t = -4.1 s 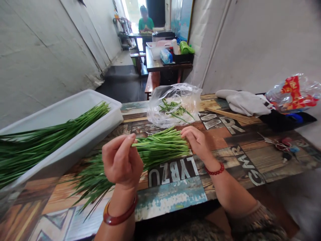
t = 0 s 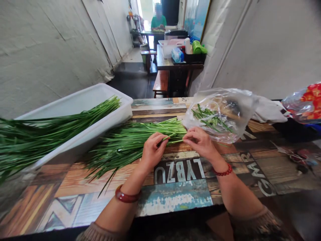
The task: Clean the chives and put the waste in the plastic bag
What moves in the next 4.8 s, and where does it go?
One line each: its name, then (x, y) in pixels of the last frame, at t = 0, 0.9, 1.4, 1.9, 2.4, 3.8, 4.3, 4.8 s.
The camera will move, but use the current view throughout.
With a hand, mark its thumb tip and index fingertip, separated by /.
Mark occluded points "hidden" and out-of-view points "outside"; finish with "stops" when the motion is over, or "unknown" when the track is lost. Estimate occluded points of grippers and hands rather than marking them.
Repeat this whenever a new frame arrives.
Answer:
small handful of chives: (161, 141) (161, 147) (157, 140) (155, 141) (169, 146) (152, 137) (161, 144) (145, 133)
left hand: (168, 139)/(171, 140) (174, 145)/(172, 152) (164, 137)/(164, 145) (165, 138)/(166, 143) (173, 147)/(174, 142) (160, 136)/(165, 135) (171, 145)/(172, 147) (152, 132)/(156, 135)
right hand: (185, 139)/(184, 141) (178, 144)/(178, 146) (190, 133)/(187, 137) (182, 140)/(182, 142) (179, 147)/(179, 146) (182, 143)/(181, 144) (184, 141)/(180, 138) (179, 143)/(173, 136)

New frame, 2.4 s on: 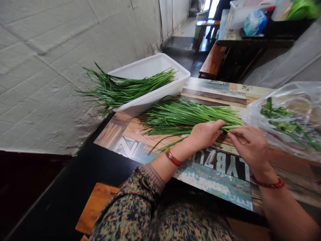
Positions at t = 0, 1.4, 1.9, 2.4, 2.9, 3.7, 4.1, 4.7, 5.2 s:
small handful of chives: (213, 129) (206, 114) (209, 124) (205, 105) (213, 124) stops
left hand: (219, 132)/(221, 128) (217, 114)/(219, 116) (223, 129)/(220, 131) (213, 107)/(214, 112) (229, 127)/(220, 134) (220, 129)/(211, 134) (223, 128)/(216, 134) (223, 125)/(216, 131) (221, 126)/(215, 131)
right hand: (226, 134)/(227, 134) (239, 131)/(237, 131) (240, 129)/(236, 125) (227, 131)/(223, 121) (233, 129)/(230, 128) (233, 131)/(230, 130) (230, 129)/(229, 131) (284, 121)/(284, 114) (245, 126)/(244, 128)

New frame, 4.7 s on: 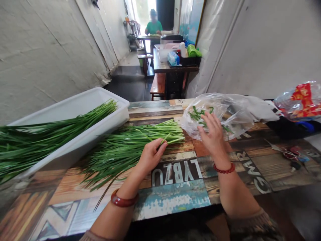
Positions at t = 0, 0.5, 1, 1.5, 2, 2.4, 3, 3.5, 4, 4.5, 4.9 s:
small handful of chives: (160, 144) (160, 144) (155, 142) (156, 141) (154, 140) (161, 147) (157, 143) (155, 142) (157, 143) (160, 147) (157, 143)
left hand: (167, 144)/(166, 150) (167, 144)/(166, 150) (163, 141)/(162, 143) (162, 140)/(162, 143) (161, 140)/(163, 143) (170, 147)/(164, 155) (165, 142)/(164, 151) (163, 141)/(165, 139) (164, 143)/(166, 137) (167, 145)/(167, 146) (162, 141)/(162, 145)
right hand: (201, 127)/(200, 121) (182, 138)/(182, 140) (201, 126)/(204, 117) (176, 151)/(178, 153) (179, 145)/(178, 147) (181, 143)/(180, 141) (198, 127)/(195, 123) (182, 137)/(180, 138) (182, 140)/(179, 140) (178, 144)/(174, 140) (190, 133)/(189, 131)

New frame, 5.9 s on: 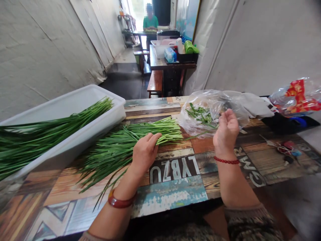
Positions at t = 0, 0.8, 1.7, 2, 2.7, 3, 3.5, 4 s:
small handful of chives: (155, 141) (149, 137) (156, 143) (158, 145) (159, 144) (160, 145) (160, 145) (157, 142)
left hand: (155, 142)/(161, 136) (155, 136)/(158, 134) (163, 142)/(163, 145) (164, 144)/(165, 144) (164, 143)/(164, 147) (164, 144)/(165, 145) (164, 145)/(165, 144) (160, 141)/(162, 142)
right hand: (218, 116)/(223, 111) (180, 136)/(181, 138) (174, 142)/(175, 140) (176, 140)/(175, 143) (194, 126)/(191, 125) (176, 138)/(176, 139) (195, 125)/(192, 129) (188, 130)/(187, 126)

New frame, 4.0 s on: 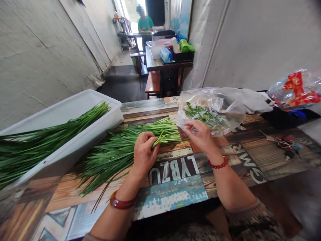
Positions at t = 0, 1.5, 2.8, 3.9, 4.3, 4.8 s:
left hand: (158, 142)/(159, 143) (165, 145)/(162, 151) (161, 141)/(164, 143) (164, 144)/(161, 151) (161, 142)/(160, 147) (157, 140)/(158, 145)
right hand: (185, 129)/(184, 126) (171, 143)/(168, 143) (177, 140)/(177, 141) (180, 133)/(174, 131) (192, 125)/(187, 123) (181, 135)/(178, 135)

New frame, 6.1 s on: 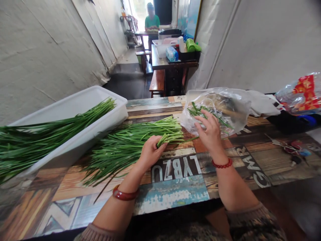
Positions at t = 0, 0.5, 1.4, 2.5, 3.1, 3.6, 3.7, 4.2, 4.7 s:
left hand: (167, 142)/(164, 148) (168, 142)/(165, 148) (164, 139)/(167, 138) (164, 138)/(165, 144) stops
right hand: (196, 124)/(194, 119) (179, 136)/(178, 139) (181, 137)/(180, 140) (180, 140)/(181, 140) (178, 139)/(176, 146) (176, 140)/(175, 142) (176, 138)/(175, 141) (186, 130)/(186, 137) (181, 146)/(181, 146)

